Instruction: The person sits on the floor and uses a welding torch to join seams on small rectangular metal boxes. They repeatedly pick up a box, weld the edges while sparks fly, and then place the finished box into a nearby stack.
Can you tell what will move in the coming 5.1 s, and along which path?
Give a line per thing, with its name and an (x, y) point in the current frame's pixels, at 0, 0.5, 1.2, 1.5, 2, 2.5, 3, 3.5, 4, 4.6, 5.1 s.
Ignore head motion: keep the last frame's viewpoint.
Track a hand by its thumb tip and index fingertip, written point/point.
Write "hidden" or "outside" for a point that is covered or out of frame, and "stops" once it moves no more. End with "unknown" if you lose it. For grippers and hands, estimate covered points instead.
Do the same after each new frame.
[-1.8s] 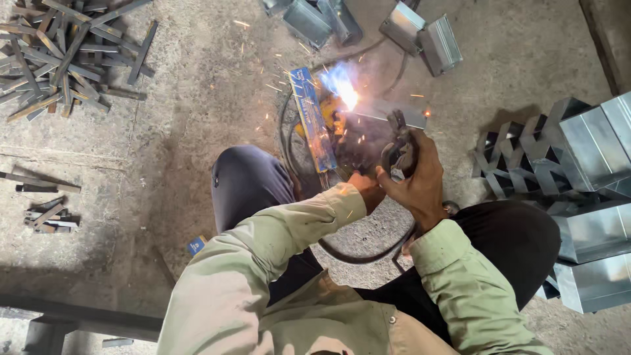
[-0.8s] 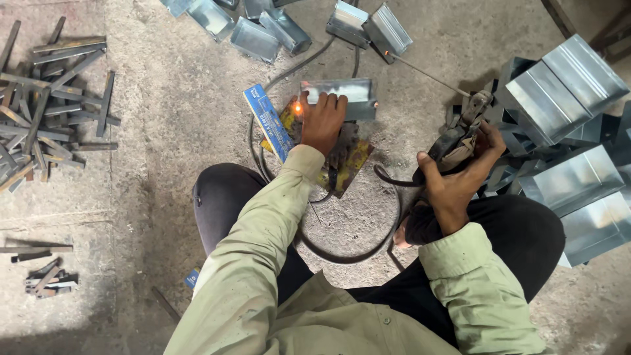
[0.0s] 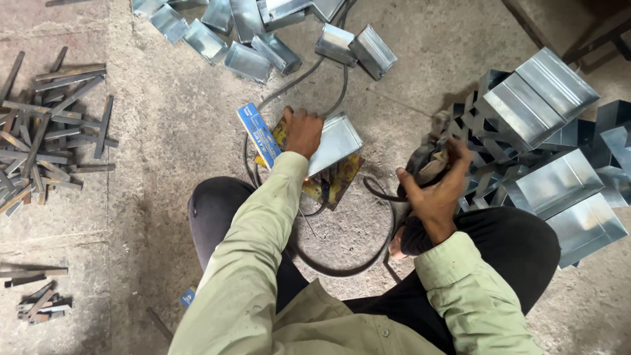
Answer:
welding electrode holder: (430, 158) (410, 154) (409, 151) (414, 151) (410, 149) (412, 148) (401, 142) (336, 152) (333, 151) (332, 150) (399, 130)
small galvanized metal box: (327, 144) (326, 117) (330, 117) (332, 116) (332, 116) (332, 117) (322, 119) (312, 127) stops
left hand: (313, 126)/(316, 126) (319, 136)/(321, 119) (321, 143)/(325, 119) (319, 144)/(325, 118) (318, 145)/(324, 118) (324, 138)/(326, 117) (337, 144)/(323, 120) (346, 148)/(356, 145) (341, 148)/(354, 145) (354, 148)/(366, 141) (340, 137)/(334, 116)
right hand: (401, 169)/(452, 139) (387, 173)/(424, 137) (387, 172)/(422, 135) (389, 170)/(426, 135) (388, 170)/(422, 134) (389, 169)/(424, 133) (377, 162)/(415, 127) (326, 174)/(342, 139) (325, 175)/(339, 138) (322, 173)/(336, 139) (374, 151)/(415, 118)

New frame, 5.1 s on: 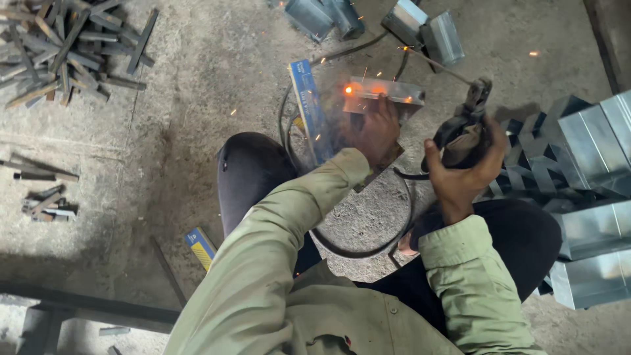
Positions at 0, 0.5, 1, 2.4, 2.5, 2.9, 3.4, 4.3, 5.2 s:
welding electrode holder: (465, 128) (545, 166) (610, 195) (468, 166) (466, 162) (469, 155) (467, 155) (479, 161) (469, 157)
small galvanized metal box: (384, 99) (405, 83) outside hidden hidden hidden hidden hidden hidden
small galvanized metal box: (597, 146) (597, 146) (597, 146) (379, 117) (382, 118) (388, 113) stops
left hand: (383, 120)/(385, 97) (355, 68)/(355, 60) (477, 79)/(489, 73) (371, 127)/(387, 96) (377, 125)/(390, 91) (371, 65)/(375, 40) (367, 59)/(370, 44) (373, 100)/(381, 91) (373, 71)/(377, 52)
right hand: (429, 142)/(488, 120) (504, 169)/(575, 162) (574, 190)/outside (441, 178)/(485, 148) (440, 176)/(484, 145) (444, 172)/(483, 140) (444, 171)/(483, 141) (462, 164)/(483, 150) (444, 173)/(484, 144)

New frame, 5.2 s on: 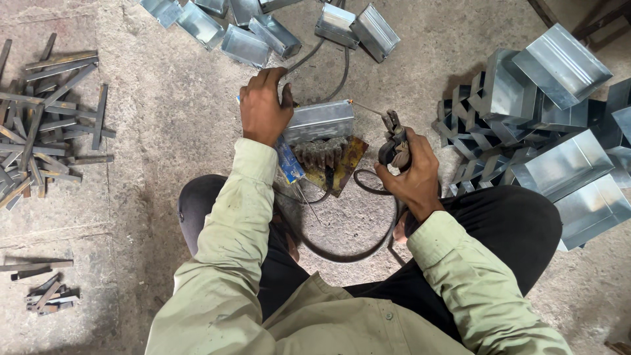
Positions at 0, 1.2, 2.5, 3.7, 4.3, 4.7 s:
welding electrode holder: (395, 143) (351, 137) (326, 142) (421, 143) (408, 133) (406, 139)
small galvanized metal box: (318, 121) (318, 121) (318, 121) (320, 114) (321, 106) (322, 103)
left hand: (287, 89)/(283, 72) (214, 64)/(202, 46) (207, 60)/(193, 55) (332, 119)/(320, 88) (318, 108)/(319, 103) (319, 120)/(319, 101)
right hand: (380, 164)/(405, 127) (338, 159)/(362, 125) (318, 163)/(332, 132) (396, 150)/(440, 127) (383, 150)/(421, 126) (389, 157)/(419, 131)

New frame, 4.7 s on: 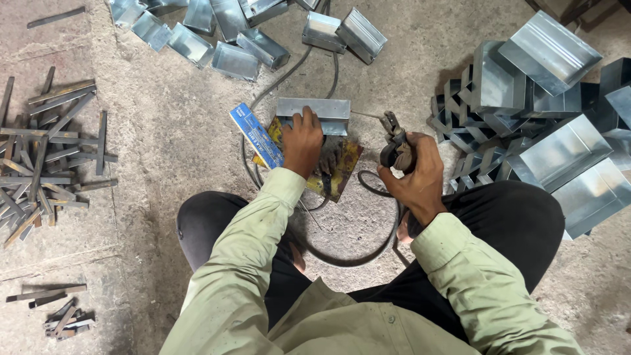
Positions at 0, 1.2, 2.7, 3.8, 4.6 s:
welding electrode holder: (397, 146) (399, 146) (323, 137) (320, 132) (367, 118)
small galvanized metal box: (313, 116) (318, 114) (304, 121) (290, 122) (275, 134)
left hand: (312, 133)/(310, 114) (318, 137)/(318, 107) (343, 179)/(345, 173) (344, 180)/(345, 177) (311, 118)/(310, 122)
right hand: (382, 165)/(409, 137) (384, 165)/(401, 139) (314, 158)/(327, 122) (311, 154)/(325, 119) (342, 134)/(377, 105)

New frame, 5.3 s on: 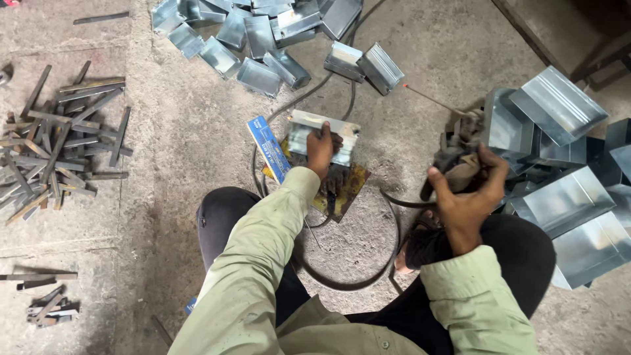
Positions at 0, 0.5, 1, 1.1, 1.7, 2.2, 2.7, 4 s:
welding electrode holder: (459, 156) (511, 196) (587, 216) (588, 209) (577, 195) (480, 181) (451, 159) (448, 155)
small galvanized metal box: (322, 137) (337, 57) outside outside hidden hidden hidden hidden
small galvanized metal box: (564, 198) (564, 198) (564, 198) (564, 198) (439, 150) (358, 148) (363, 139) (361, 133)
left hand: (324, 121)/(331, 132) (301, 48)/(304, 40) (541, 176)/(534, 170) (560, 191)/(553, 181) (419, 151)/(436, 124) (343, 153)/(355, 130) (368, 163)/(368, 154) (371, 176)/(367, 170)
right hand: (432, 166)/(478, 149) (488, 195)/(525, 189) (528, 215)/outside (530, 211)/outside (548, 203)/(585, 192) (474, 178)/(474, 173) (433, 182)/(463, 145) (431, 179)/(449, 147)

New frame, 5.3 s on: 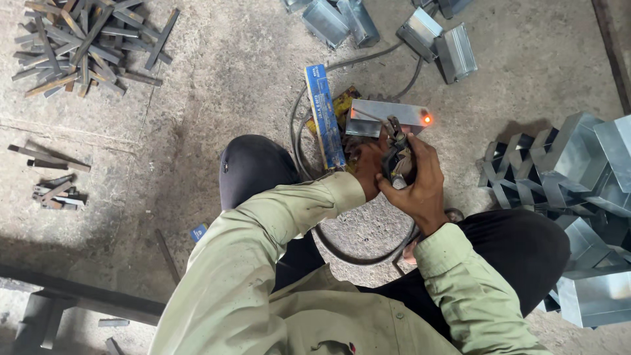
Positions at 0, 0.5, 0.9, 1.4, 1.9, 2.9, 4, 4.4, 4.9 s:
welding electrode holder: (397, 152) (396, 149) (394, 148) (396, 157) (496, 154) (464, 156) (452, 145) stops
small galvanized metal box: (386, 118) (388, 117) (387, 116) (384, 114) (382, 112) (382, 113) (385, 105) stops
left hand: (382, 159)/(394, 133) (379, 158)/(384, 136) (380, 161)/(383, 143) (387, 159)/(387, 142) (389, 105)/(388, 101) (373, 96)/(385, 94) (363, 51)/(369, 35) (365, 43)/(368, 29) (367, 42)/(370, 30)
right hand: (380, 176)/(410, 135) (381, 174)/(409, 132) (380, 171)/(406, 133) (381, 170)/(412, 133) (455, 160)/(520, 144) (429, 163)/(491, 143) (421, 164)/(467, 137) (426, 159)/(456, 133) (422, 158)/(464, 132)

